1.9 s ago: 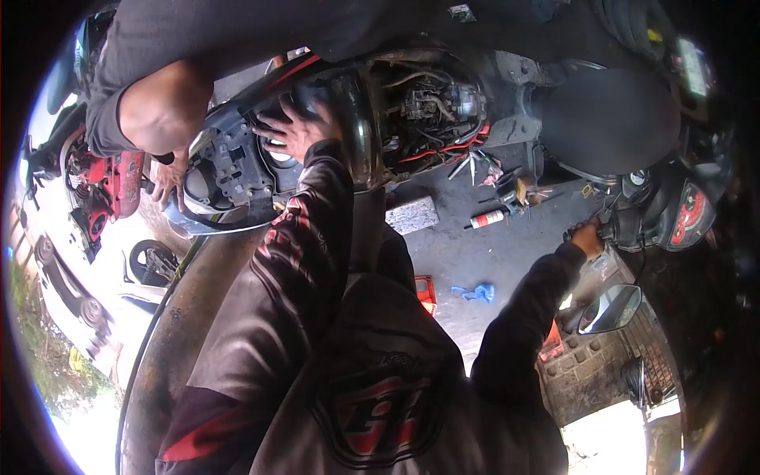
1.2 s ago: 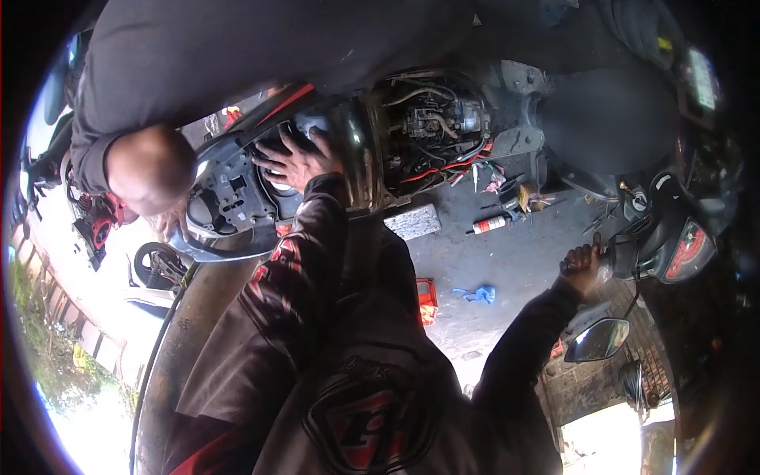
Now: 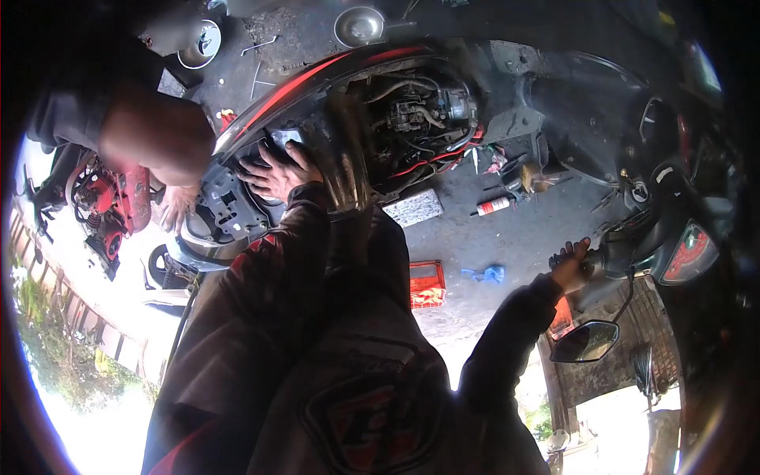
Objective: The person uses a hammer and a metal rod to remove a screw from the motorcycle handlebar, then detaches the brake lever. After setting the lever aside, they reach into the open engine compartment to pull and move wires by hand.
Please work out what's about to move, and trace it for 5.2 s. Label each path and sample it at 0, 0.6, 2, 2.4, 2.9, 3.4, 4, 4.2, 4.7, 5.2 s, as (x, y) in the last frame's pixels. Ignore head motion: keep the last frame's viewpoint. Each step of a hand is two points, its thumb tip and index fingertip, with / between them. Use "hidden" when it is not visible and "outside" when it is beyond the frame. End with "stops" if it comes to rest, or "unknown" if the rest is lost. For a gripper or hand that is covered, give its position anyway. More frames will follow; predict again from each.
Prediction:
right hand: (587, 239)/(582, 246) (588, 246)/(585, 247) (590, 247)/(580, 248) (587, 252)/(588, 236) (585, 239)/(582, 238) (594, 258)/(591, 234) (588, 251)/(590, 239) (589, 237)/(586, 233) (597, 246)/(595, 241) (593, 247)/(593, 229)

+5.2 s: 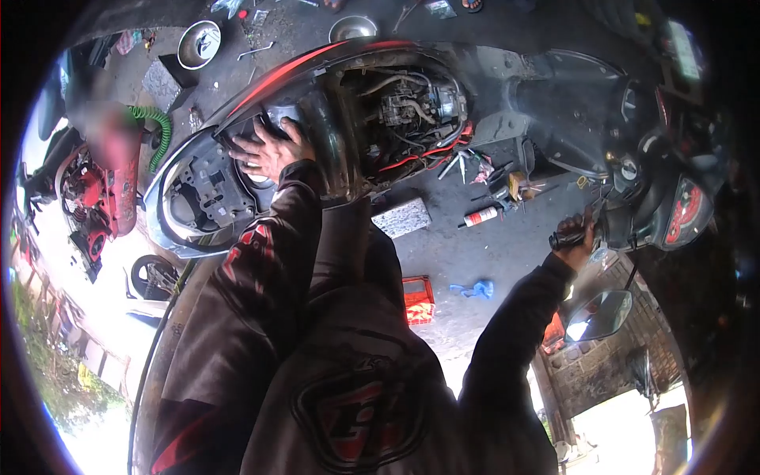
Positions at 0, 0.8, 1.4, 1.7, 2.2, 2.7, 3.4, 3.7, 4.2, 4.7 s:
black throttle grip: (571, 236) (575, 239) (583, 275) (580, 268) (569, 226) (562, 231) (562, 231) (562, 231) (562, 231) hidden
engine wires and hoses: (398, 78) (398, 78) (398, 78) (398, 78) (398, 78) (389, 81) (379, 85) (381, 87) (387, 86) (387, 81)
left hand: (286, 120)/(253, 120) (398, 116)/(382, 112) (397, 95)/(390, 92) (393, 92)/(393, 95) (388, 97)/(390, 100) (388, 94)/(392, 96) (381, 87)/(383, 82) (386, 93)/(387, 91) (406, 107)/(402, 110) (394, 99)/(393, 98)
right hand: (592, 221)/(589, 206) (589, 230)/(583, 228) (588, 272)/(595, 264) (586, 262)/(591, 256) (578, 221)/(569, 208) (434, 151)/(434, 148) (387, 91)/(396, 92) (393, 102)/(402, 110) (399, 109)/(404, 115) (397, 110)/(399, 108)

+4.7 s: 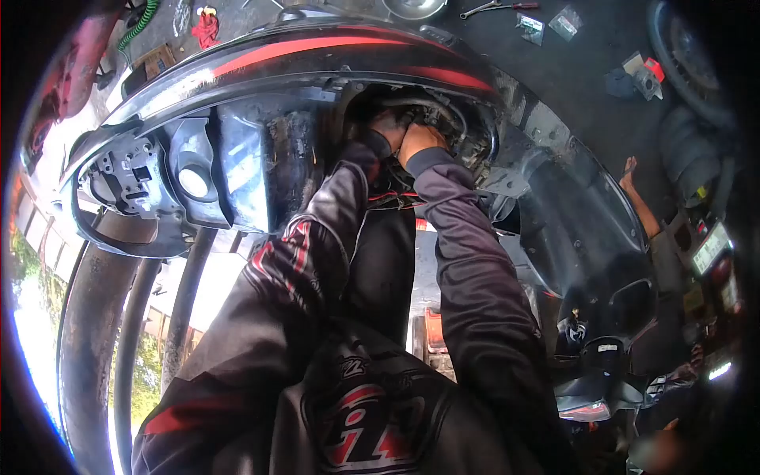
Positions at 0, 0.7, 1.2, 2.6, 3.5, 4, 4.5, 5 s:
left hand: (412, 123)/(411, 115) (418, 114)/(415, 107) (412, 121)/(410, 111) (401, 121)/(407, 109) (401, 124)/(402, 118) (406, 123)/(404, 119) (402, 129)/(393, 120) (404, 118)/(398, 115)
right hand: (407, 145)/(411, 139) (409, 144)/(416, 141) (416, 148)/(420, 141) (424, 128)/(428, 111) (416, 123)/(422, 110) (417, 120)/(420, 106) (412, 122)/(421, 115) (413, 123)/(424, 109)

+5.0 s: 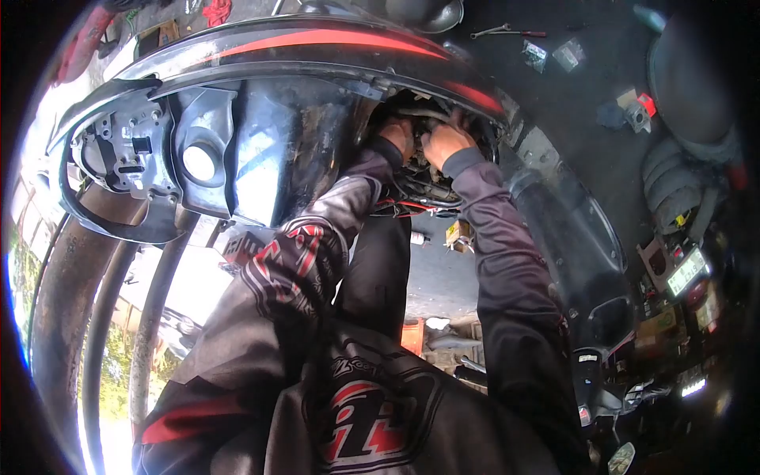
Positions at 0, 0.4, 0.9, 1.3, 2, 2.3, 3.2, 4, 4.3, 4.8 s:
left hand: (414, 128)/(407, 124) (412, 133)/(404, 131) (414, 132)/(405, 127) (410, 126)/(405, 125) (421, 135)/(421, 122) (411, 135)/(414, 120) (411, 148)/(406, 130) (426, 138)/(419, 118) (425, 137)/(419, 118) (414, 133)/(408, 117)

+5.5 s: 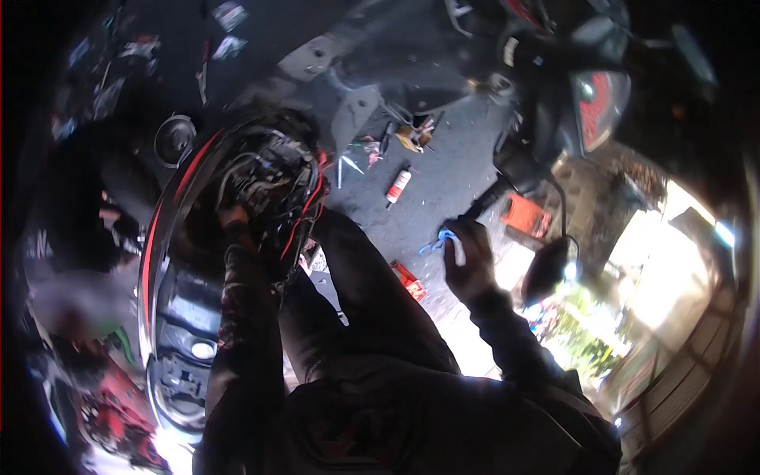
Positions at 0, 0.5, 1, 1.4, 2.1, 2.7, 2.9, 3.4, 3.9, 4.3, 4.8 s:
left hand: (239, 200)/(234, 197) (237, 206)/(234, 203) (240, 203)/(234, 198) (239, 205)/(233, 197) (236, 185)/(229, 190) (228, 190)/(223, 193) (236, 191)/(228, 194) (239, 191)/(229, 191) stops
right hand: (453, 240)/(452, 224) (485, 177)/(480, 191) (486, 179)/(484, 202) (488, 176)/(479, 195) (493, 180)/(478, 174) (495, 181)/(489, 199) (490, 181)/(485, 206) (493, 186)/(480, 187) (485, 184)/(489, 179) (487, 187)/(475, 184) (491, 189)/(475, 184)

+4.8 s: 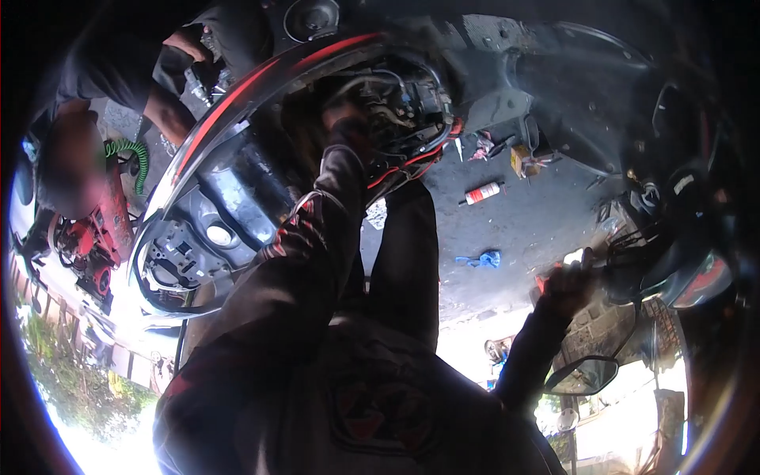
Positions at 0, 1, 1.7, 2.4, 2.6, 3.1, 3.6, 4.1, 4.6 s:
engine wires and hoses: (365, 77) (342, 93) (347, 93) (346, 92) (346, 92) (357, 85) (363, 80) stops
left hand: (359, 106)/(347, 99) (351, 109)/(350, 105) (356, 106)/(356, 103) (354, 109)/(349, 109) (353, 115)/(351, 113) (352, 113)/(352, 110) (351, 114)/(345, 105) (344, 112)/(340, 100) (370, 109)/(351, 90)
right hand: (589, 274)/(580, 259) (361, 108)/(352, 97) (355, 111)/(355, 94) (363, 114)/(358, 93) (358, 111)/(355, 91) (369, 137)/(365, 121) (402, 180)/(406, 168) (413, 234)/(417, 227) (410, 234)/(417, 235)

